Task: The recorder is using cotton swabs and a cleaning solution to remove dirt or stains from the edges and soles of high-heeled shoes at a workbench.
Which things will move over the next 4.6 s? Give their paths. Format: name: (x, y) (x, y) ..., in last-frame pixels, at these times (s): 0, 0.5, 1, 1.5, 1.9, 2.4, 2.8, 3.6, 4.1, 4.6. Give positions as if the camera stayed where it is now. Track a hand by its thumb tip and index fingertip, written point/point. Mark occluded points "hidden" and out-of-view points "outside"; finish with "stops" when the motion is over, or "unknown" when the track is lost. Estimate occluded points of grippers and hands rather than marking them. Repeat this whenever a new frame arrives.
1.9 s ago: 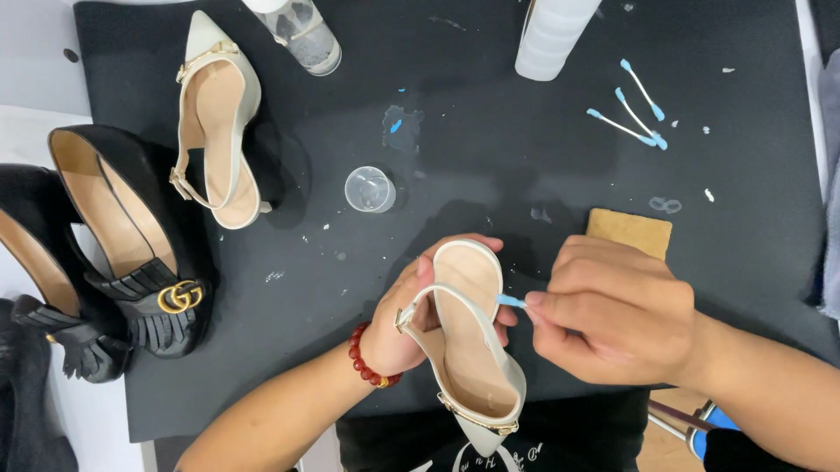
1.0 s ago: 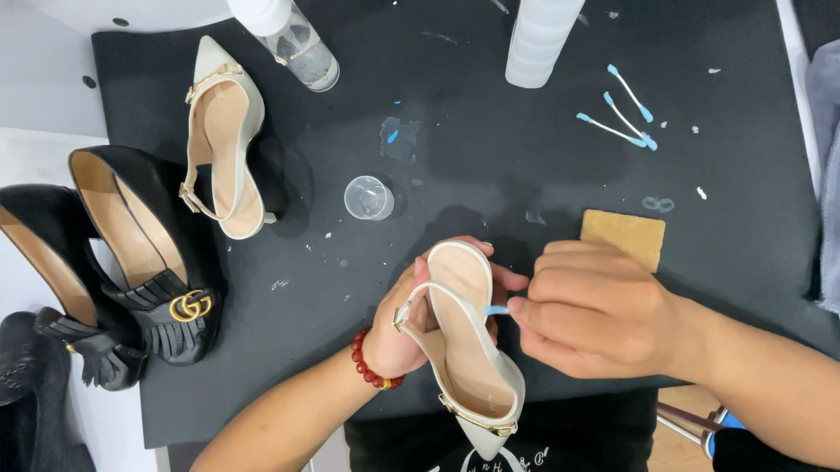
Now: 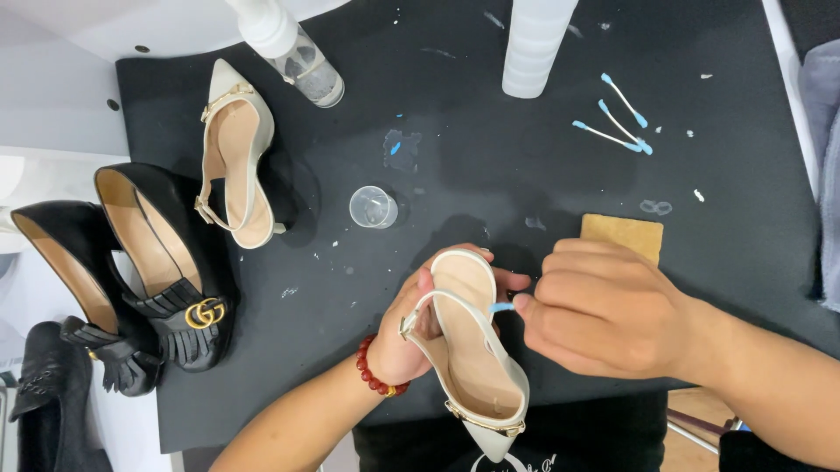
white slingback high-heeled shoe: (471, 354) (484, 356) (496, 371) (481, 383) (467, 379) (464, 371) (462, 369) stops
blue-tipped cotton swab: (512, 307) (532, 293) (537, 300) (511, 316) (490, 305) (500, 290) (489, 286) (485, 274) (474, 279) (504, 237)
left hand: (420, 263)/(487, 255) (435, 287)/(497, 263) (456, 338)/(502, 280) (477, 358)/(493, 278) (472, 340)/(485, 267) (471, 337)/(484, 267) (469, 334)/(480, 264) (462, 329)/(478, 260) (463, 325)/(477, 261) (453, 330)/(478, 268)
right hand: (520, 309)/(548, 317) (535, 298)/(546, 290) (537, 297)/(554, 298) (519, 322)/(542, 328) (504, 320)/(509, 314) (523, 293)/(517, 285) (508, 296)/(498, 289) (500, 287)/(494, 285) (491, 290)/(490, 289) (524, 244)/(520, 242)

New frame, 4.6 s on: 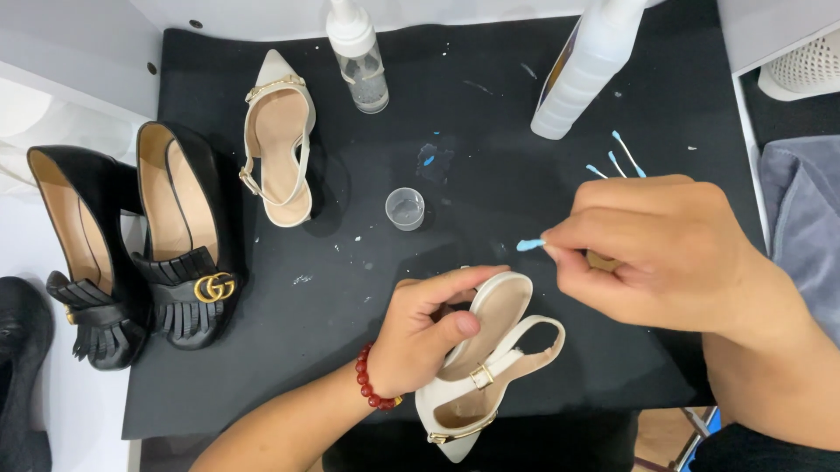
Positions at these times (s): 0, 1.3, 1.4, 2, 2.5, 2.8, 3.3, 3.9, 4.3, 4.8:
white slingback high-heeled shoe: (478, 363) (471, 358) (468, 359) (468, 359) (460, 336) (456, 333) (454, 331) (449, 329) (444, 325) (443, 320)
blue-tipped cotton swab: (546, 243) (495, 277) (495, 274) (498, 268) (468, 270) (452, 279) (453, 286) (446, 298) (438, 315) (433, 312)
left hand: (483, 324)/(502, 275) (467, 285)/(497, 263) (463, 281)/(495, 261) (464, 280)/(497, 263) (420, 250)/(457, 229) (428, 262)/(451, 228) (430, 261)/(451, 229) (424, 257)/(446, 225) (416, 252)/(439, 221) (411, 250)/(433, 222)
right hand: (561, 250)/(562, 246) (508, 306)/(501, 280) (506, 302)/(498, 275) (516, 282)/(507, 267) (474, 285)/(478, 276) (462, 291)/(470, 280) (468, 318)/(474, 296) (460, 327)/(456, 304) (463, 347)/(456, 330) (455, 353)/(452, 333)

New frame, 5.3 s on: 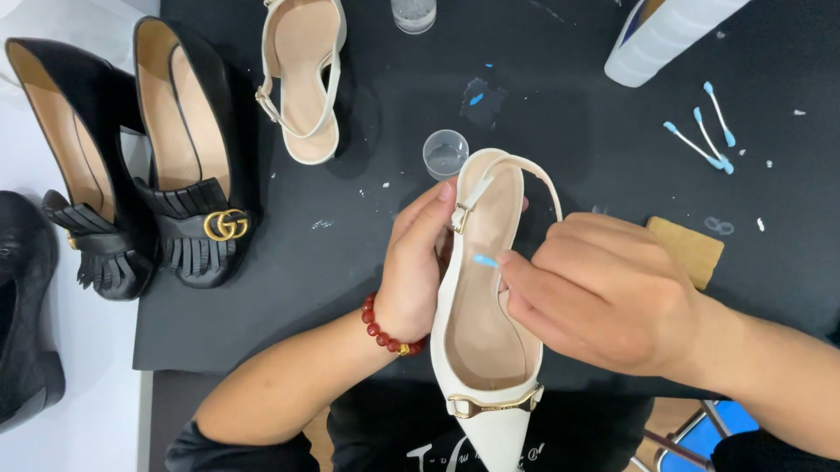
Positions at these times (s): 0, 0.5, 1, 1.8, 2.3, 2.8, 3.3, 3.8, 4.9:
white slingback high-heeled shoe: (488, 304) (489, 312) (480, 320) (486, 321) (483, 322) (482, 320) (488, 317) (492, 305) (505, 300)
blue-tipped cotton swab: (496, 264) (468, 295) (473, 297) (481, 300) (474, 295) (468, 290) (461, 284) (478, 246) (517, 218)
left hand: (447, 187)/(499, 178) (455, 194)/(503, 188) (453, 198)/(491, 183) (448, 185)/(501, 185) (446, 191)/(496, 189) (449, 193)/(492, 181) (459, 198)/(497, 184) (453, 196)/(490, 174) (488, 224)/(513, 187)
right hand: (508, 281)/(509, 257) (498, 321)/(479, 295) (497, 332)/(482, 306) (504, 310)/(493, 293) (487, 324)/(471, 294) (479, 317)/(477, 301) (495, 303)/(491, 284) (504, 282)/(495, 253) (530, 241)/(543, 222)

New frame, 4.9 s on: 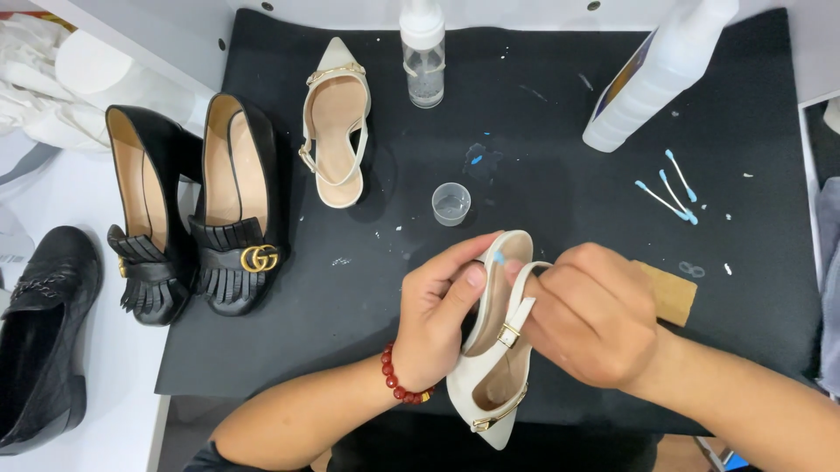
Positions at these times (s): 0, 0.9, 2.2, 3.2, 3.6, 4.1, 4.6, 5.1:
white slingback high-heeled shoe: (496, 338) (516, 365) (509, 363) (487, 347) (478, 348) (467, 347) (460, 352) (474, 353)
blue-tipped cotton swab: (503, 262) (573, 281) (567, 272) (543, 294) (535, 297) (505, 320) (516, 276) (536, 287)
left hand: (480, 270)/(502, 239) (501, 304)/(540, 276) (495, 292)/(533, 272) (452, 248)/(517, 254) (447, 247)/(505, 253) (442, 240)/(507, 249) (443, 246)/(511, 258) (450, 258)/(508, 261)
right hand: (515, 283)/(522, 265) (577, 284)/(581, 269) (570, 274)/(578, 263) (553, 298)/(555, 290) (548, 300)/(550, 294) (517, 314)/(525, 307) (519, 291)/(523, 278) (550, 291)/(552, 277)

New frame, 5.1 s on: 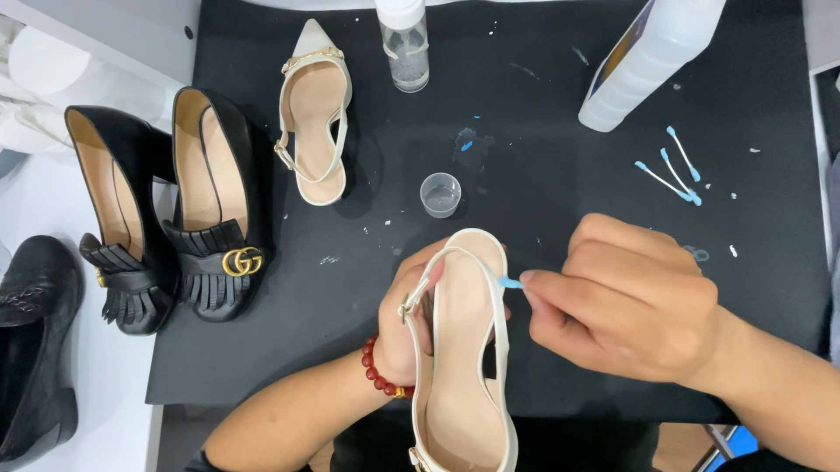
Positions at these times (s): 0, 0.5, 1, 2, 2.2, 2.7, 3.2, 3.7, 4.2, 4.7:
white slingback high-heeled shoe: (461, 351) (472, 355) (463, 351) (464, 346) (463, 346) (464, 348) (467, 350) (463, 337) (459, 322) (455, 325)
blue-tipped cotton swab: (521, 285) (532, 307) (528, 284) (510, 315) (503, 331) (509, 314) (502, 335) (563, 228) (484, 294) (482, 305)
left hand: (433, 253)/(494, 254) (442, 261)/(497, 268) (439, 248)/(484, 256) (431, 238)/(475, 236) (427, 235)/(470, 231) (434, 234)/(471, 242) (435, 236)/(471, 241) (418, 222)/(453, 226) (397, 219)/(434, 200) (392, 219)/(433, 203)
right hand: (536, 288)/(537, 274) (545, 305)/(549, 297) (532, 296)/(532, 288) (515, 331)/(508, 316) (515, 339)/(503, 322) (514, 331)/(507, 314) (514, 352)/(504, 336) (534, 260)/(530, 250) (490, 309)/(486, 302) (489, 319)/(481, 311)

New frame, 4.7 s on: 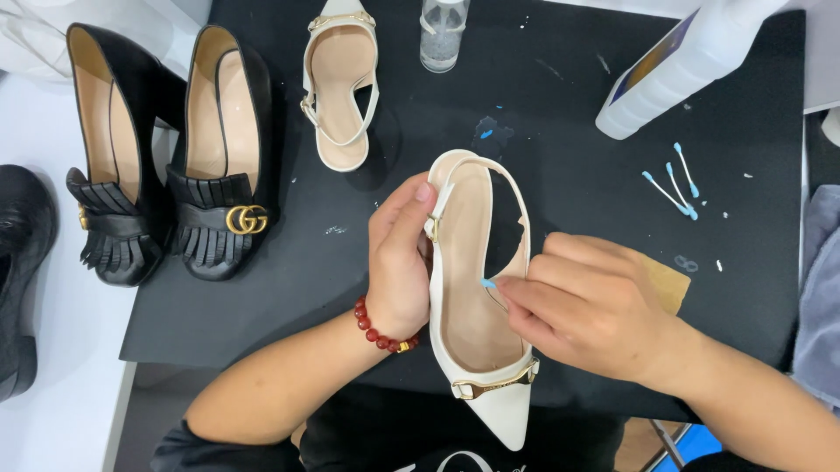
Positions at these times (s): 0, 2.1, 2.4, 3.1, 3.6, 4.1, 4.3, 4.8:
white slingback high-heeled shoe: (472, 300) (507, 315) (488, 322) (492, 361) (489, 360) (500, 344) (525, 331) (508, 347)
blue-tipped cotton swab: (495, 286) (602, 248) stops
grey cloth: (820, 282) hidden outside (552, 325) (562, 387) (574, 382) (589, 384) (583, 390)
left hand: (423, 186)/(463, 176) (524, 231)/(523, 207) (519, 231)/(514, 208) (512, 253)/(511, 224) (509, 240)/(529, 223) (505, 232)/(507, 214) (499, 233)/(500, 217) (511, 256)/(506, 235)

